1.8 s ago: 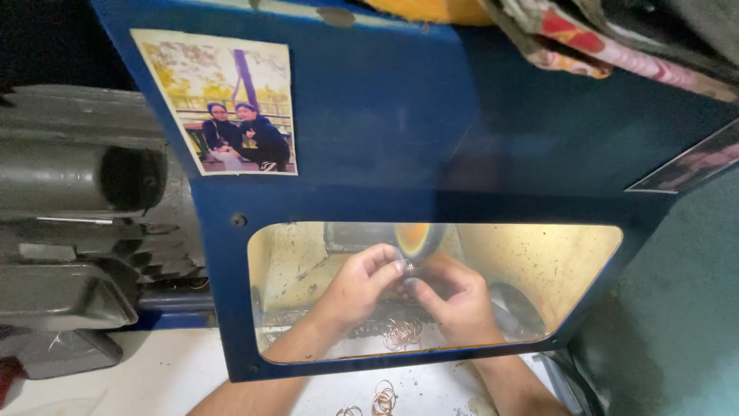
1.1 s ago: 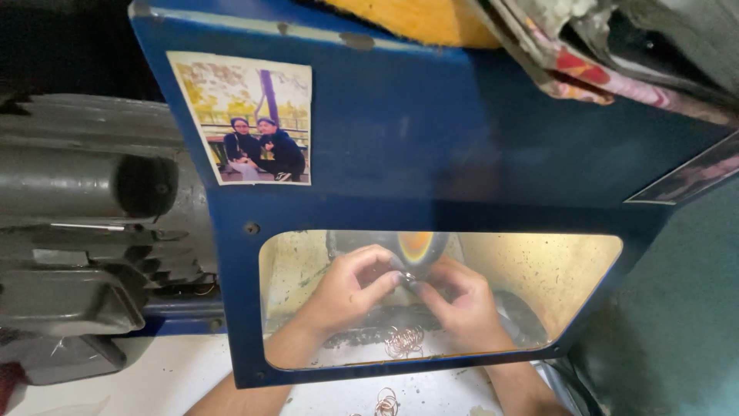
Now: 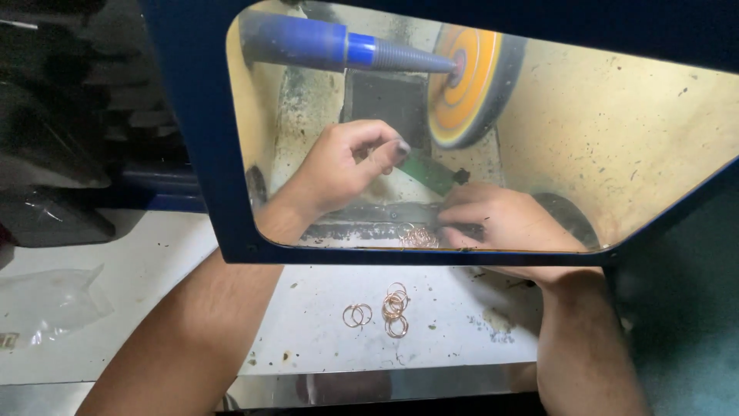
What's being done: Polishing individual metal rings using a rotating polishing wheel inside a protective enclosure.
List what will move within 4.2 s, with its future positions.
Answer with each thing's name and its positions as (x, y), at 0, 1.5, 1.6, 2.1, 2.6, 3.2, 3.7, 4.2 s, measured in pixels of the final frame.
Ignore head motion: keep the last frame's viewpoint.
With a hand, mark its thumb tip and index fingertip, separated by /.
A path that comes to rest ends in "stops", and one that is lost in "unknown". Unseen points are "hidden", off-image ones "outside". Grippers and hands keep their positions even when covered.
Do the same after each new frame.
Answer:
right hand: (434, 224)/(428, 230) (422, 267)/(406, 236) (419, 279)/(405, 232) (373, 325)/(360, 312) (408, 353)/(406, 334) (404, 349)/(406, 336) (393, 313)/(383, 300) (386, 310)/(387, 304)

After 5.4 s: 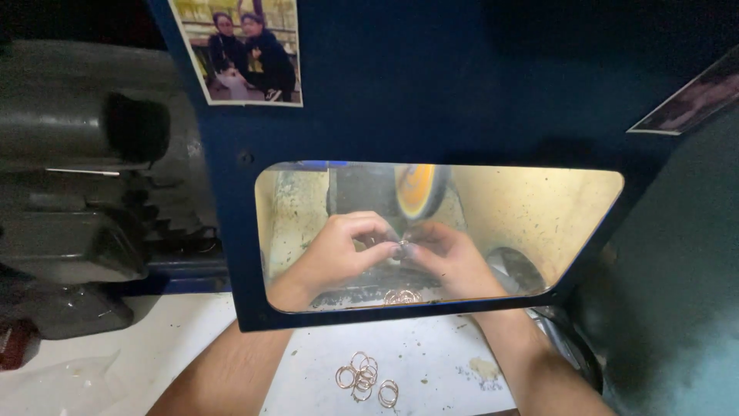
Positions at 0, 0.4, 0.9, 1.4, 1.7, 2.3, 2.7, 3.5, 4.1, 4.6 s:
small metal ring: (403, 244) (379, 216) (367, 206) (370, 211) (371, 211) (372, 211) (378, 217) (399, 227) stops
green polishing compound bar: (401, 240) (401, 240) (397, 253) (417, 244) (411, 239) (405, 239) (397, 242) hidden hidden hidden
left hand: (397, 247)/(398, 243) (381, 223)/(374, 218) (369, 211)/(370, 194) (371, 216)/(373, 201) (373, 217)/(373, 199) (372, 218)/(374, 202) (379, 225)/(382, 216) (399, 229)/(404, 236) (397, 229)/(399, 237) (400, 229)/(406, 240)
right hand: (405, 251)/(406, 239) (412, 251)/(413, 225) (420, 262)/(395, 226) (418, 259)/(410, 222) (403, 246)/(401, 221) (397, 247)/(402, 225) (394, 248)/(396, 231) (410, 232)/(399, 233) stops

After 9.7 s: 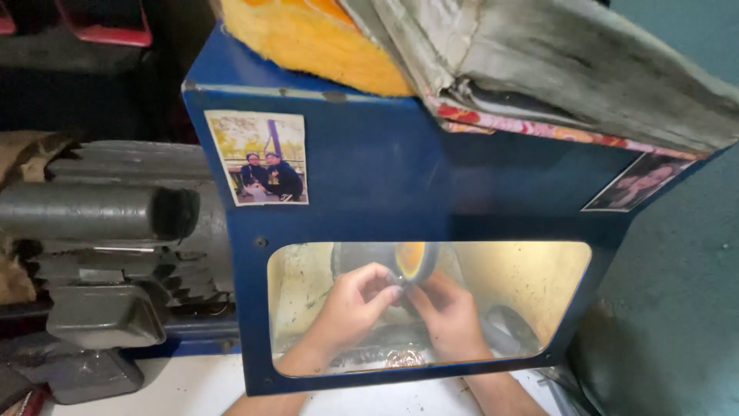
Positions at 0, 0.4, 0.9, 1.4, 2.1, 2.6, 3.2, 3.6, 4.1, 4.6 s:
small metal ring: (402, 281) (408, 285) (404, 289) (403, 288) (400, 278) (407, 282) (405, 291) (404, 288) (405, 283) (384, 280)
left hand: (399, 288)/(400, 291) (404, 287)/(405, 291) (399, 287)/(401, 296) (398, 295)/(398, 298) (398, 279)/(401, 291) (405, 286)/(403, 300) (401, 296)/(404, 295) (400, 292)/(401, 293) (401, 287)/(400, 294) (383, 285)/(378, 287)
right hand: (406, 288)/(402, 276) (415, 284)/(406, 288) (409, 291)/(400, 283) (406, 295)/(403, 287) (407, 286)/(403, 284) (415, 292)/(409, 281) (407, 301)/(402, 289) (411, 294)/(404, 291) (412, 288)/(401, 290) (402, 307)/(398, 283)

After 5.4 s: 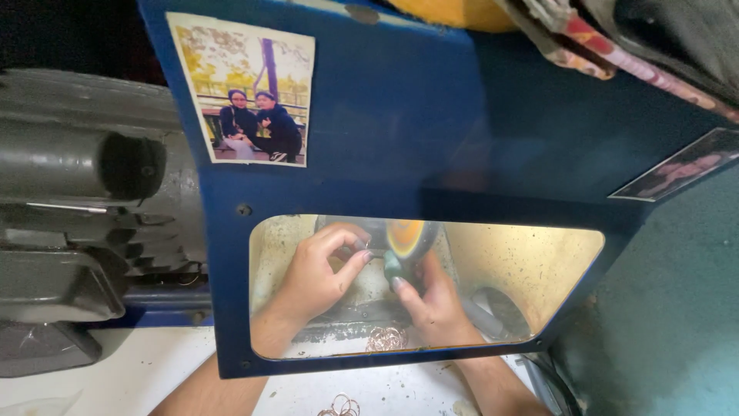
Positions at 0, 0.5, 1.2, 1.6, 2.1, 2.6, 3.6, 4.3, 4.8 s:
small metal ring: (367, 247) (374, 252) (392, 259) (393, 259) (400, 269) (404, 272) (394, 259) stops
green polishing compound bar: (395, 269) (381, 281) hidden hidden hidden hidden hidden hidden hidden
left hand: (368, 253)/(361, 257) (369, 259)/(365, 263) (388, 261)/(387, 274) (389, 261)/(391, 275) (394, 272)/(388, 288) (398, 279)/(394, 289) (394, 265)/(398, 272) stops
right hand: (398, 279)/(397, 244) (382, 291)/(377, 263) (397, 262)/(385, 267) (396, 263)/(384, 273) (405, 271)/(393, 271) (408, 276)/(394, 276) (403, 268)/(394, 266) (401, 266)/(395, 255) (399, 264)/(392, 259)

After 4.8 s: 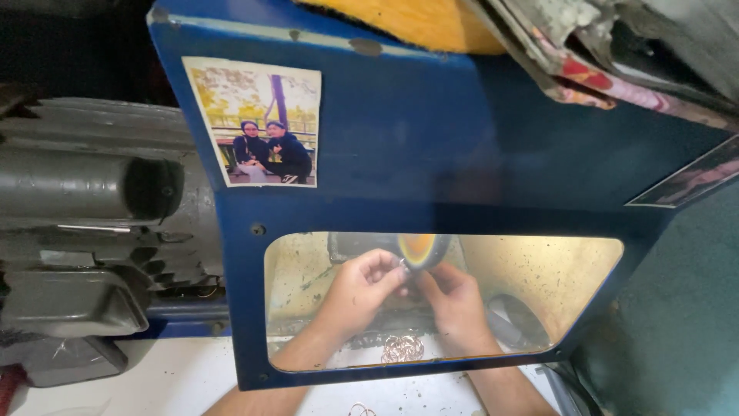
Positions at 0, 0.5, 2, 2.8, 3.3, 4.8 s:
small metal ring: (405, 263) (408, 268) (408, 269) (406, 267) (410, 280) (406, 267)
left hand: (409, 270)/(409, 276) (409, 269)/(408, 273) (405, 272)/(403, 281) (405, 269)/(406, 280) (401, 284)/(403, 286) (404, 273)/(412, 276)
right hand: (414, 270)/(406, 265) (416, 273)/(407, 273) (412, 279)/(404, 267) (410, 273)/(405, 268) (416, 285)/(405, 275) (416, 274)/(410, 276)

